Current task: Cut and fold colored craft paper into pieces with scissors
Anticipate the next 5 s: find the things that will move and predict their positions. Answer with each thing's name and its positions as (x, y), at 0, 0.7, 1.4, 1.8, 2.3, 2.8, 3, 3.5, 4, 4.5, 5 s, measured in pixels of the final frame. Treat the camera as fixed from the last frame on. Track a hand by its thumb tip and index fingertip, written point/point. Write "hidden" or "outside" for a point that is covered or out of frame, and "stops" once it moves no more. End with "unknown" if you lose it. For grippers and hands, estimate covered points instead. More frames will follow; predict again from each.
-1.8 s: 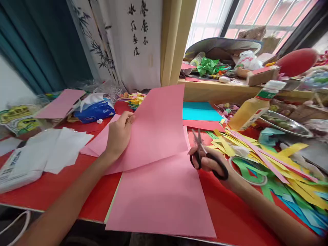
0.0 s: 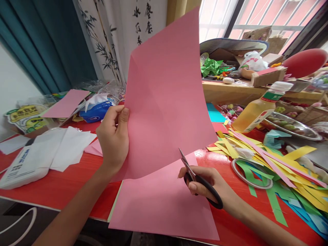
pink paper sheet: (164, 106) (164, 106) (170, 109) (174, 107) (177, 108) (154, 130) (157, 128) (168, 127) (172, 134) (174, 135) (174, 130)
black-handled scissors: (196, 179) (195, 179) (196, 180) (197, 182) (198, 183) (202, 176) (203, 174) (197, 177) (198, 177) (197, 175) (199, 176)
left hand: (128, 111)/(133, 110) (127, 110)/(132, 110) (132, 112)/(136, 115) (134, 113)/(138, 115) (135, 116)/(138, 118) (134, 116)/(136, 119) (135, 116)/(137, 118) (140, 116)/(142, 122) (145, 121)/(147, 127) (148, 124)/(150, 129) (145, 122)/(146, 125)
right hand: (186, 185)/(181, 182) (184, 183)/(186, 187) (184, 183)/(182, 181) (184, 183)/(181, 181) (184, 187)/(195, 190) (192, 181)/(184, 178) (197, 177)/(182, 174) (187, 181)/(179, 179) (189, 178)/(195, 190) (187, 176)/(195, 186) (189, 176)/(195, 189)

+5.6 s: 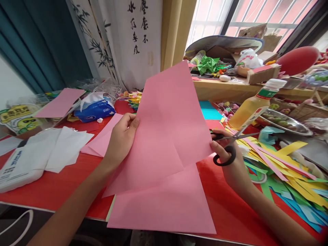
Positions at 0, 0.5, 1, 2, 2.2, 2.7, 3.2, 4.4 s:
pink paper sheet: (168, 131) (171, 148) (167, 137) (174, 135) stops
black-handled scissors: (228, 142) (218, 143) (207, 155) (201, 165) stops
left hand: (140, 119)/(142, 123) (158, 147)/(163, 142) (152, 135)/(152, 137) unknown
right hand: (211, 142)/(210, 134) (204, 147)/(206, 138) (197, 154)/(194, 151) (187, 165)/(200, 179) (188, 164)/(200, 177) (188, 164)/(202, 175) (187, 162)/(201, 177) (189, 162)/(204, 178)

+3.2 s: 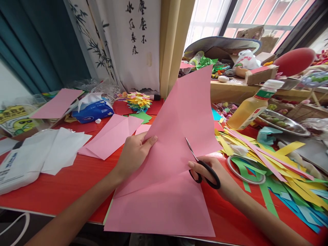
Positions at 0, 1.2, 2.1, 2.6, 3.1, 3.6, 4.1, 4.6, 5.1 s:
pink paper sheet: (175, 135) (175, 135) (165, 135) (173, 138) (176, 143) (173, 145) (176, 143) (177, 146) (177, 148)
black-handled scissors: (199, 164) (200, 164) (232, 169) (205, 171) (205, 174) (214, 172) (206, 172) (204, 169) (204, 164)
left hand: (158, 138)/(156, 146) (157, 137)/(157, 144) (151, 134)/(152, 139) (154, 135)/(155, 142) (156, 139)/(147, 151) (156, 142)/(147, 154) (157, 138)/(158, 147) (161, 141)/(162, 150) (163, 143)/(164, 152)
right hand: (186, 163)/(200, 178) (187, 163)/(203, 180) (257, 186)/(197, 173) (196, 174)/(203, 186) (199, 168)/(201, 192) (213, 186)/(195, 181) (202, 179)/(195, 182) (198, 173)/(204, 186) (191, 168)/(206, 177)

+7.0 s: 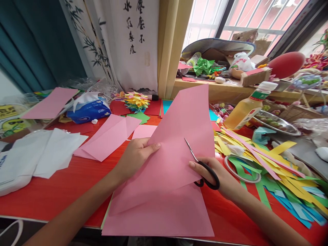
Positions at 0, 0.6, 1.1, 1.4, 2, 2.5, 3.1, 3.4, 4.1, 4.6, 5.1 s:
pink paper sheet: (176, 150) (174, 153) (176, 157) (176, 157) (176, 157) (176, 159) (178, 164) (178, 164) (179, 167) (181, 171) (180, 171)
left hand: (161, 143)/(161, 153) (164, 145)/(161, 154) (166, 149)/(164, 159) (166, 149)/(163, 159) (167, 148)/(163, 159) (167, 151)/(166, 159) (168, 154)/(168, 161) (168, 154)/(168, 162) (169, 157)/(169, 164) (170, 163)/(169, 169) (171, 162)/(170, 169)
right hand: (186, 166)/(199, 178) (187, 165)/(203, 175) (188, 163)/(196, 177) (188, 164)/(199, 176) (187, 163)/(201, 175) (188, 163)/(201, 176) (189, 162)/(202, 175) (187, 164)/(198, 177) (188, 163)/(204, 174) (188, 164)/(207, 173) (188, 164)/(204, 174)

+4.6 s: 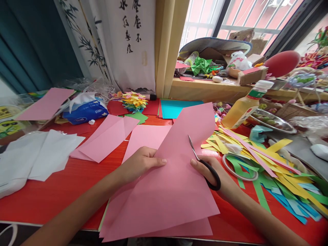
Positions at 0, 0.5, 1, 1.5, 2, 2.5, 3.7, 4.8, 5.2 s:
pink paper sheet: (178, 171) (177, 171) (176, 171) (177, 172) (177, 174) (179, 179) (178, 180) (181, 185) (178, 184)
left hand: (168, 164)/(166, 169) (169, 162)/(168, 169) (169, 162)/(169, 168) (168, 163)/(168, 169) (168, 163)/(168, 168) (170, 166)/(166, 174) (171, 166)/(170, 174) (172, 173)/(174, 181) (179, 159)/(180, 163)

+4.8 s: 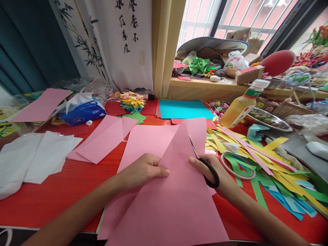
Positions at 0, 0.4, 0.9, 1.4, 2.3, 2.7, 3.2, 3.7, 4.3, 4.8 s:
pink paper sheet: (179, 184) (176, 184) (174, 187) (175, 189) (174, 190) (174, 190) (174, 190) (174, 190) (174, 192) (173, 194)
black-handled scissors: (202, 161) (198, 164) (192, 170) (192, 170) (192, 172) stops
left hand: (170, 173)/(172, 181) (176, 159)/(179, 163) (176, 148)/(175, 154) (176, 151)/(175, 157) (177, 150)/(174, 159) (177, 149)/(173, 160) (177, 149)/(175, 160) (177, 149)/(175, 159) (178, 153)/(175, 163) (178, 155)/(173, 166)
right hand: (186, 162)/(201, 172) (182, 165)/(198, 174) (178, 172)/(189, 181) (178, 173)/(191, 180) (176, 175)/(191, 183) (176, 174)/(189, 183) stops

